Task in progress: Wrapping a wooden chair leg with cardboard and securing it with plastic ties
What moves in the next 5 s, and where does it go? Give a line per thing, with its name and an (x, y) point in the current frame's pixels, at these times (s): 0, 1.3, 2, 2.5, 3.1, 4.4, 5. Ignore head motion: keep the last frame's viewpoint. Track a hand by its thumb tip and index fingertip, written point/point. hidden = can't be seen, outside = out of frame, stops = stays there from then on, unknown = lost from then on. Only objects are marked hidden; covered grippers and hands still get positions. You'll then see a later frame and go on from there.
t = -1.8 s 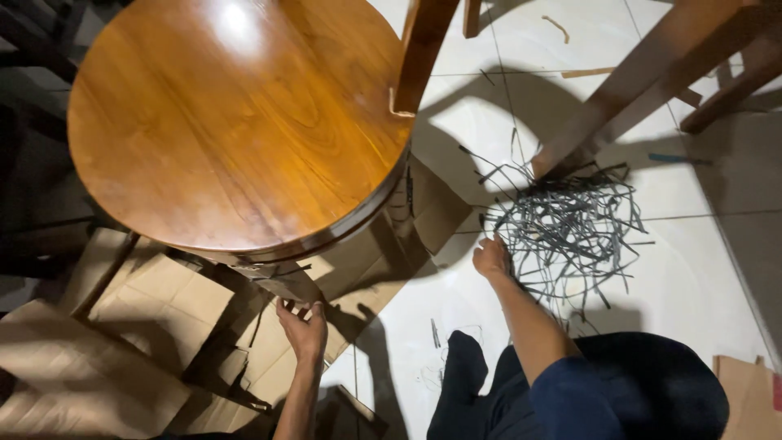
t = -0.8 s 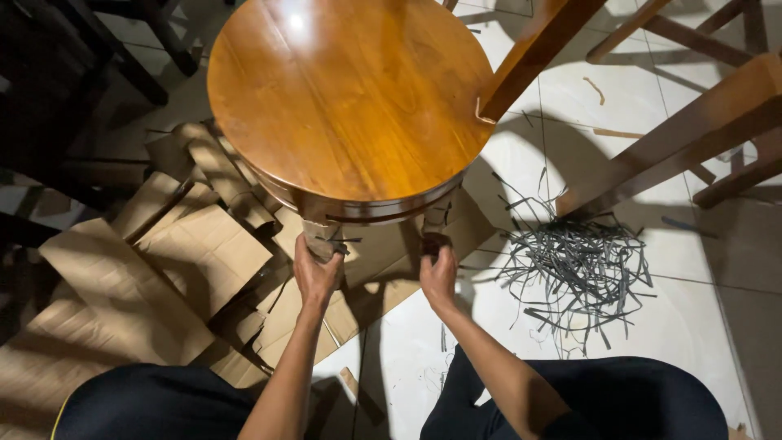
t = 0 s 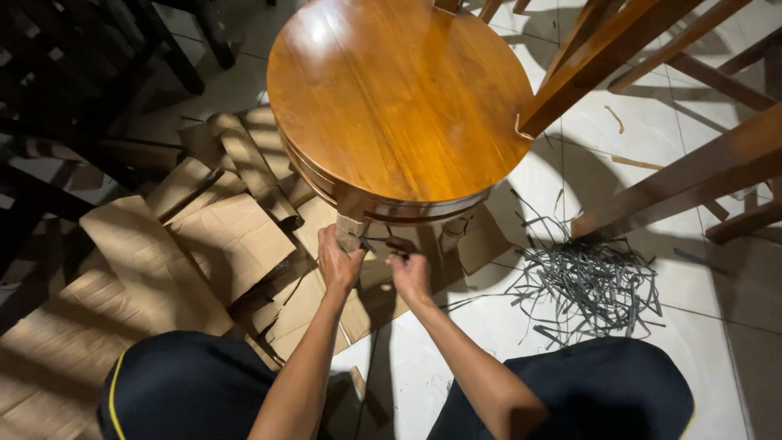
dark grey plastic tie: (391, 243) (369, 240) (322, 250) (334, 273) (356, 274) (381, 258) (380, 266)
left hand: (359, 253)/(342, 229) (331, 227)/(337, 225) (302, 237)/(315, 239) (315, 267)/(326, 271) (364, 299)/(371, 307) (342, 222)/(347, 224) (349, 211)/(352, 212)
right hand: (393, 259)/(392, 249) (339, 254)/(359, 260) (364, 260)/(370, 259) (370, 273)/(365, 269) (361, 264)/(353, 263) (380, 241)/(380, 249) (372, 249)/(378, 247)

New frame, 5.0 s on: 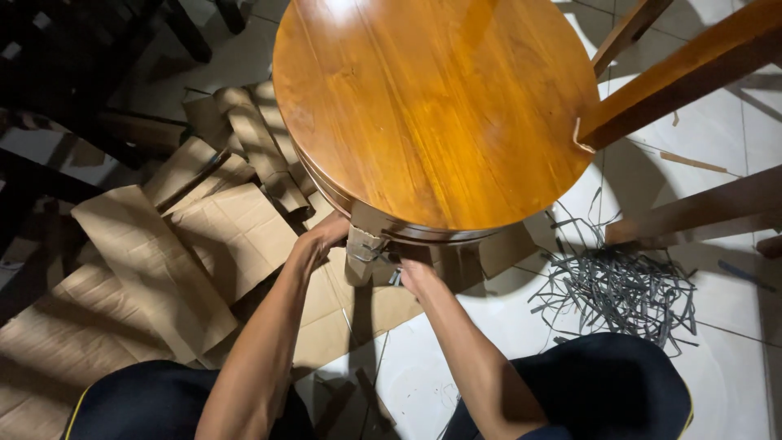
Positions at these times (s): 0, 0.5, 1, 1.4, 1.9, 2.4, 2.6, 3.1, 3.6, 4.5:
dark grey plastic tie: (396, 273) (388, 266) (384, 268) (384, 272) (380, 273) (381, 272) (380, 271) (370, 274) (371, 273) (353, 266)
left hand: (364, 216)/(367, 214) (341, 218)/(345, 220) (359, 265)/(354, 269) (358, 268)/(355, 267) (355, 264)/(348, 262) (354, 265)/(341, 261) (352, 270)/(343, 259) (347, 270)/(341, 254) (333, 274)/(341, 276) (306, 258)/(306, 272)
right hand: (387, 249)/(394, 246) (388, 260)/(394, 247) (401, 269)/(400, 270) (400, 268)/(396, 274) (397, 272)/(398, 282) (402, 268)/(409, 279) (402, 268)/(408, 279) (403, 271)/(409, 282) (406, 275)/(414, 279) (432, 249)/(427, 246)

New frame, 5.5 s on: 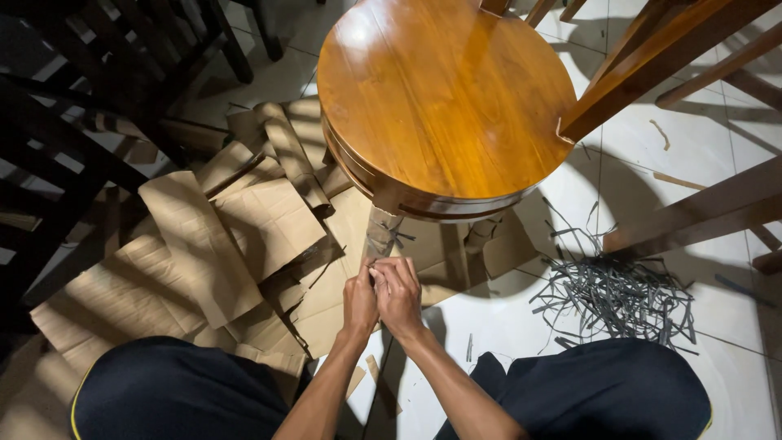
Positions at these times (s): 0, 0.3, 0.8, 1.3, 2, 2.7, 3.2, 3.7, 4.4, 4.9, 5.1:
dark grey plastic tie: (373, 264) (372, 267) (372, 260) (381, 259) (374, 261) (393, 268) (391, 264) (391, 252) (379, 245) (384, 246) (387, 247)
left hand: (379, 276)/(378, 263) (378, 269)/(386, 267) (376, 261)/(384, 271) (390, 288)/(394, 291) (398, 291)/(400, 295) (382, 252)/(376, 261) (381, 259)/(383, 259) (364, 250)/(368, 250) (353, 238)/(358, 238) stops
right hand: (371, 268)/(372, 272) (371, 269)/(370, 270) (384, 259)/(381, 250) (387, 256)/(382, 254) (377, 270)/(370, 264) (392, 262)/(386, 264) (389, 265)/(383, 266) (414, 257)/(409, 255) (396, 262)/(403, 247) (405, 259)/(399, 257) (407, 257)/(402, 254)

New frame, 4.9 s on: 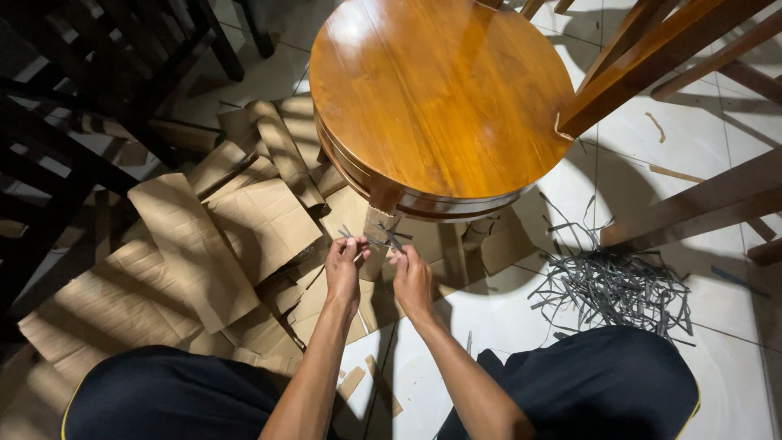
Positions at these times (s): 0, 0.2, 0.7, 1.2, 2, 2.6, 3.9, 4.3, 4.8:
left hand: (350, 239)/(355, 239) (346, 240)/(350, 240) (346, 243)/(350, 244) (382, 252)/(385, 255) (380, 247)/(382, 242) (382, 243)/(380, 249) (378, 242)/(379, 241) (357, 234)/(359, 232) (402, 296)/(403, 296)
right hand: (402, 257)/(395, 255) (404, 255)/(398, 252) (386, 247)/(387, 243) (388, 255)/(380, 247) (386, 253)/(381, 247) (388, 242)/(387, 244) (386, 247)/(389, 247) (401, 258)/(415, 254) (451, 299)/(457, 294)

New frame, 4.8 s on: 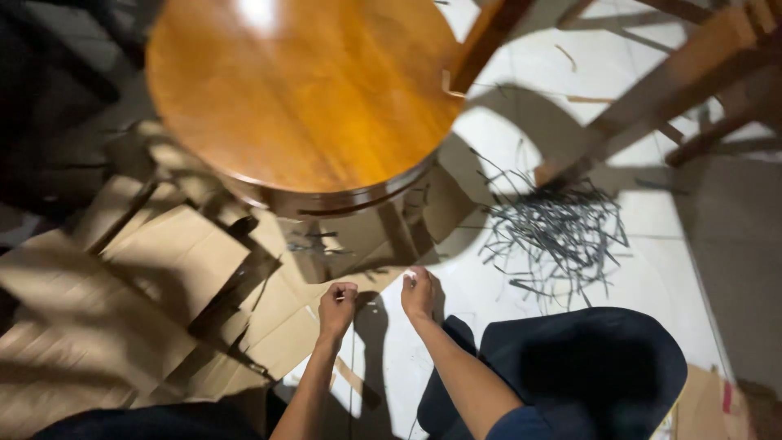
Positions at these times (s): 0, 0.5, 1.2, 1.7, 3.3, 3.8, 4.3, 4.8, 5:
dark grey plastic tie: hidden (483, 251) (347, 282) (330, 287) (287, 223) (274, 226) (278, 262) (299, 280) (300, 278)
left hand: (352, 289)/(354, 288) (364, 292)/(367, 291) (339, 273)/(341, 276) (332, 283)/(331, 280) (317, 259)/(302, 239) (275, 233)/(279, 226) (267, 257)/(284, 252) (296, 279)/(308, 274) (296, 278)/(308, 273)
right hand: (405, 276)/(410, 270) (460, 256)/(468, 249) (359, 303)/(357, 278) (339, 323)/(332, 299) (336, 251)/(320, 244) (331, 216)/(313, 233) (302, 258)/(323, 265) (326, 261)/(328, 265) (329, 264)/(327, 267)

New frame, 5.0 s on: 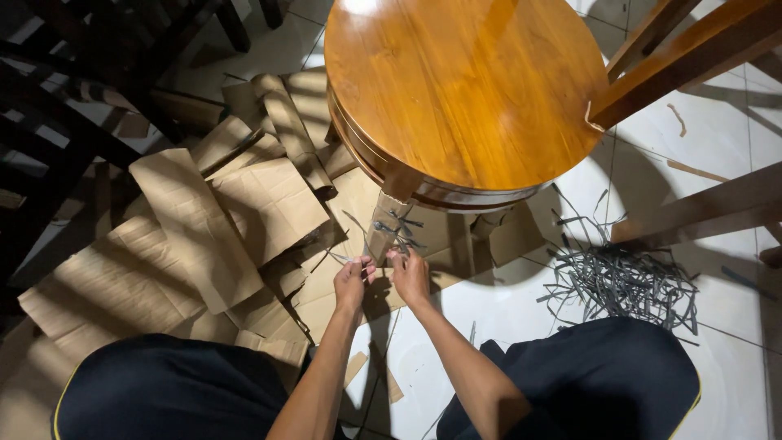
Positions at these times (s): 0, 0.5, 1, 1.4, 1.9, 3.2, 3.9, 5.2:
dark grey plastic tie: (362, 260) (334, 228) (336, 215) (338, 215) (367, 239) (353, 255) (370, 285) (372, 274)
left hand: (356, 259)/(367, 258) (352, 228)/(361, 225) (360, 220)/(369, 226) (363, 220)/(372, 227) (359, 225)/(367, 225) (360, 267)/(365, 258) (377, 288)/(382, 274) (361, 276)/(365, 268)
right hand: (394, 257)/(390, 258) (414, 241)/(412, 242) (402, 272)/(404, 268) (396, 267)/(400, 269) (415, 238)/(409, 239) (372, 286)/(362, 286) (370, 289)/(363, 280) (389, 275)/(384, 273)

